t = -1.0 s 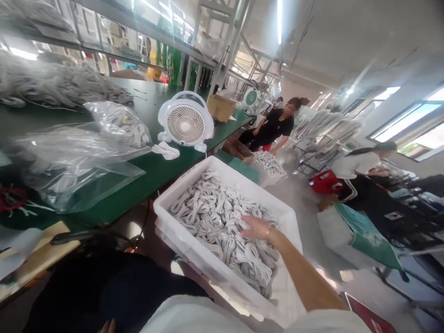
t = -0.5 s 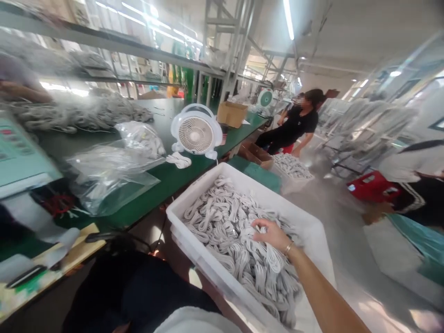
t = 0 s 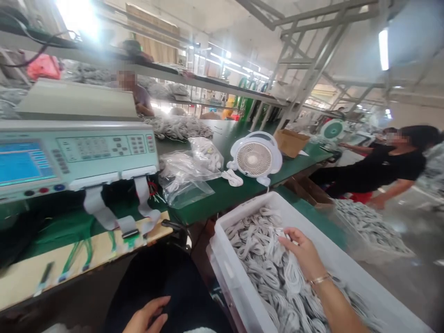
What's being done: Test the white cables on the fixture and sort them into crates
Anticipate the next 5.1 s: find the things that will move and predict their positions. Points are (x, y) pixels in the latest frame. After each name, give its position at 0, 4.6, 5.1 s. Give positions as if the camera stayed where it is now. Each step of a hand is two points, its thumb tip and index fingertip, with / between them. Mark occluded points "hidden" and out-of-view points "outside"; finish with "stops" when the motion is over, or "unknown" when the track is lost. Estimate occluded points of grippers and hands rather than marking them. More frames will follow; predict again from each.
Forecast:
coiled white cable: (291, 268) (110, 319) (151, 270)
left hand: (167, 312)/(172, 297) (90, 321)/(99, 304) (136, 257)/(133, 257)
right hand: (280, 237)/(282, 234) (117, 290)/(121, 283) (142, 246)/(141, 245)

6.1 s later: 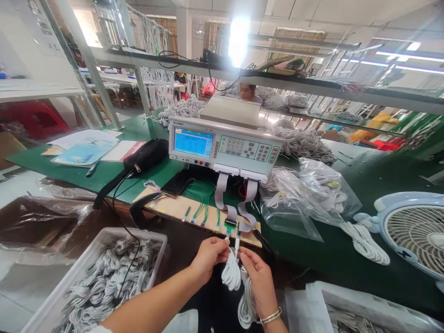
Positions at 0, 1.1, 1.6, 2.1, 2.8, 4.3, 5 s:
coiled white cable: (231, 272) (235, 267) (220, 282) hidden hidden hidden hidden
coiled white cable: (246, 305) (244, 294) (236, 288) (219, 312) (219, 294) (233, 270) (229, 264)
left hand: (229, 240)/(227, 248) (230, 233)/(235, 243) (227, 244)/(233, 250) (139, 314)/(147, 302) (228, 289)/(223, 277) (228, 247)/(226, 251) (231, 241)/(228, 249)
right hand: (242, 253)/(239, 248) (239, 244)/(234, 243) (230, 255)/(233, 267) (215, 282)/(213, 286) (234, 272)/(232, 267) (237, 247)/(233, 244) (240, 256)/(236, 254)

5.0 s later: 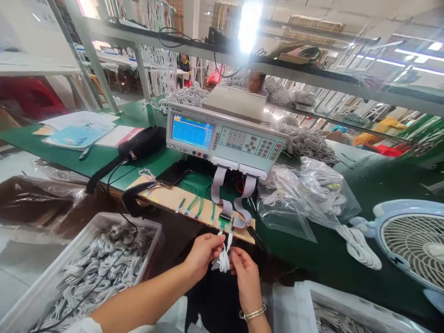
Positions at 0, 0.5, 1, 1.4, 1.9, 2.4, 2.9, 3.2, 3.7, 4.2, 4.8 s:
coiled white cable: (223, 259) (224, 255) (224, 251) stops
left hand: (226, 236)/(222, 244) (226, 233)/(227, 238) (223, 227)/(230, 237) (223, 228)/(230, 236) (223, 227)/(230, 235) (223, 228)/(230, 235) (217, 224)/(227, 235) (219, 226)/(227, 236) stops
right hand: (234, 252)/(231, 250) (235, 246)/(232, 243) (235, 239)/(230, 240) (233, 239)/(229, 238) (230, 237)/(227, 238) (230, 238)/(228, 239) (231, 237)/(227, 239) (232, 236)/(227, 236) (232, 238)/(227, 239) stops

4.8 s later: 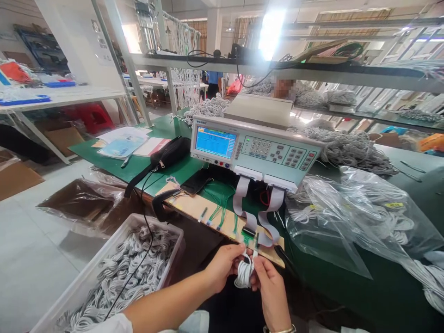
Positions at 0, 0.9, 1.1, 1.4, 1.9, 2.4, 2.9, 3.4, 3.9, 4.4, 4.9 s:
coiled white cable: (244, 271) (244, 271) (244, 273) (244, 274) (243, 273) (243, 300) hidden hidden hidden hidden hidden
coiled white cable: hidden hidden hidden hidden hidden hidden hidden hidden outside (242, 294) (239, 294)
right hand: (255, 259)/(250, 259) (255, 258)/(250, 258) (258, 258)/(251, 260) (257, 258)/(249, 258) (256, 257)/(249, 259) (252, 270)/(244, 272) (291, 317)/(282, 300) outside outside (260, 286)/(257, 276) (254, 284)/(256, 278)

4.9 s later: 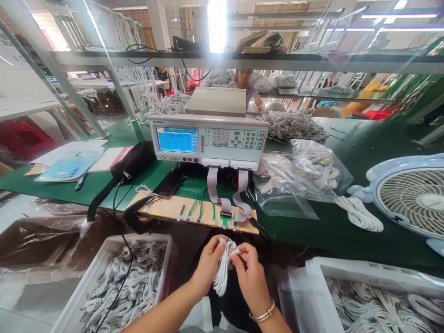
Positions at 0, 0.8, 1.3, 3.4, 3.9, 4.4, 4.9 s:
coiled white cable: (224, 266) (239, 258) (237, 256) hidden hidden hidden hidden
left hand: (225, 242)/(228, 241) (224, 233)/(221, 240) (225, 232)/(221, 239) (167, 277)/(170, 267) (227, 330)/(233, 326) (234, 320)/(234, 317) (211, 268)/(216, 254)
right hand: (235, 254)/(236, 249) (234, 236)/(233, 235) (238, 242)/(236, 237) (217, 272)/(217, 268) unknown

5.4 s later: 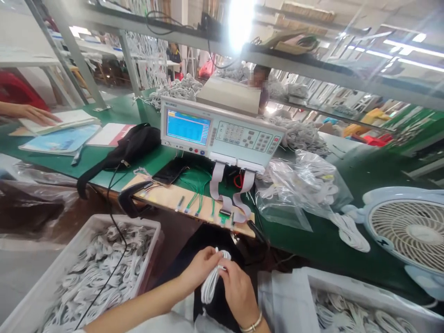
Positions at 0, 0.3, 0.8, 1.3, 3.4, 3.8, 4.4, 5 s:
coiled white cable: (214, 276) (223, 266) (232, 263) (226, 259) hidden hidden hidden hidden
left hand: (221, 252)/(220, 259) (224, 241)/(223, 242) (222, 233)/(219, 238) (224, 230)/(219, 236) unknown
right hand: (224, 269)/(218, 262) (232, 243)/(228, 240) (232, 235)/(229, 233) (237, 242)/(234, 237) unknown

